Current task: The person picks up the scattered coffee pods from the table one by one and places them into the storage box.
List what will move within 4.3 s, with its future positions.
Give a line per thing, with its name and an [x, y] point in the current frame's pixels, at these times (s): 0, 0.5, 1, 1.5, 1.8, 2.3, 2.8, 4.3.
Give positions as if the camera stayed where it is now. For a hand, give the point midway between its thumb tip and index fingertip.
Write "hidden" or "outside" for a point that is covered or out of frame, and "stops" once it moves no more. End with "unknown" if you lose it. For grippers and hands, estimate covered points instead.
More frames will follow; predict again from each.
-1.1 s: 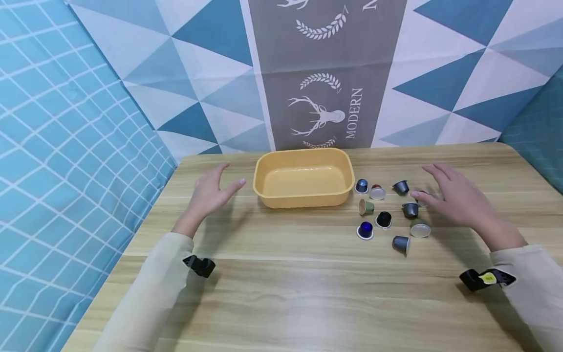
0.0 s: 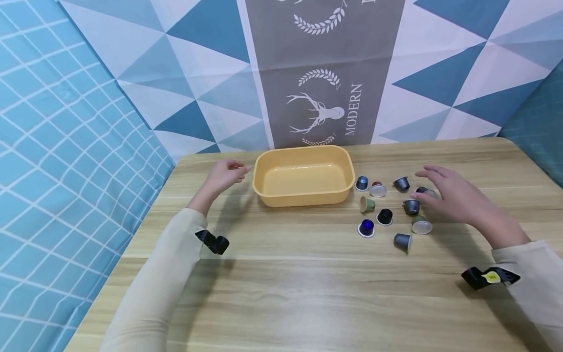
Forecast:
yellow plastic storage box: [304, 177] [304, 177] [304, 177] [303, 177] [303, 178] [302, 182] [300, 186] [297, 204]
left hand: [240, 166] [244, 165] [250, 169] [251, 173] [251, 174] [249, 177] [245, 182] [239, 199]
right hand: [412, 186] [412, 187] [411, 190] [406, 197] [402, 199] [400, 205] [397, 221] [397, 249]

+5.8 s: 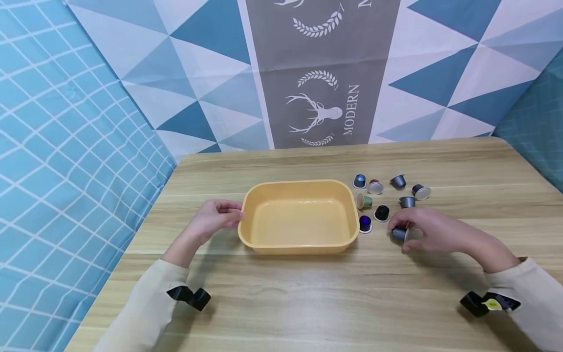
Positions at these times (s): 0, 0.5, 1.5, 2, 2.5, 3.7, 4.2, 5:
gray coffee pod: [400, 234] [398, 226] [388, 213] [383, 208] [368, 204] [338, 202] [325, 202] [314, 211]
right hand: [393, 243] [393, 234] [385, 220] [379, 216] [364, 213] [335, 208] [322, 208] [313, 216]

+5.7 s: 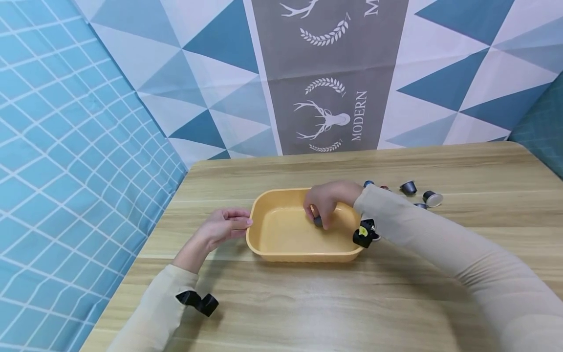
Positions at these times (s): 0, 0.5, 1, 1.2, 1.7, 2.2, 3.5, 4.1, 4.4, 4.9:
right hand: [318, 226] [317, 227] [311, 221] [313, 220] [323, 217] [327, 218] [349, 214] [365, 215] [368, 218] [366, 226]

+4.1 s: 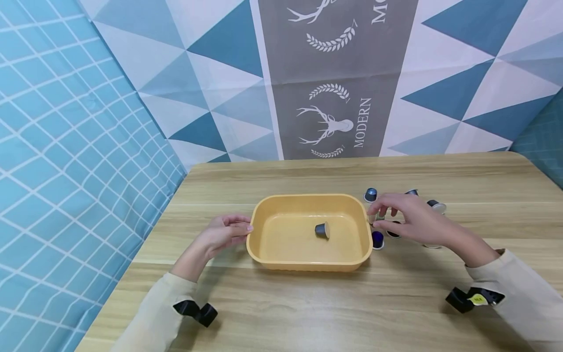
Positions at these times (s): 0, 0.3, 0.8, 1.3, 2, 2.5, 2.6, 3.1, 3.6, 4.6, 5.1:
dark blue coffee pod: [377, 240] [377, 240] [377, 240] [377, 240] [377, 246] [379, 247] [379, 246] [386, 246] [389, 242] [380, 227] [378, 224]
right hand: [370, 222] [372, 225] [371, 233] [370, 240] [373, 248] [373, 254] [373, 253] [380, 253] [385, 249] [375, 233] [373, 231]

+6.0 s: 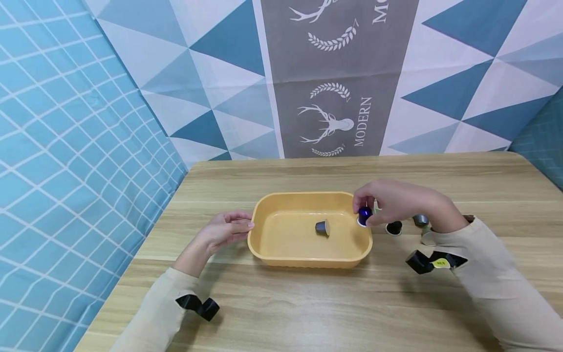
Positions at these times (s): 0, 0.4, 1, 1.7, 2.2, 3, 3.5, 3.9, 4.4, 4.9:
dark blue coffee pod: [364, 216] [356, 212] [340, 209] [324, 212] [314, 213] [305, 218] [304, 223] stops
right hand: [361, 223] [351, 219] [335, 214] [320, 215] [309, 215] [300, 221] [301, 227] [300, 230] [299, 228] [306, 218]

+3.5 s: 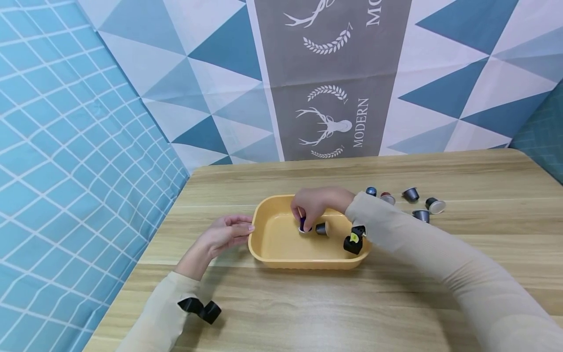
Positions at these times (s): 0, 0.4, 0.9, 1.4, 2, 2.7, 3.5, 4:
right hand: [300, 228] [300, 231] [298, 230] [305, 219] [314, 216] [334, 220] [356, 216] [374, 217]

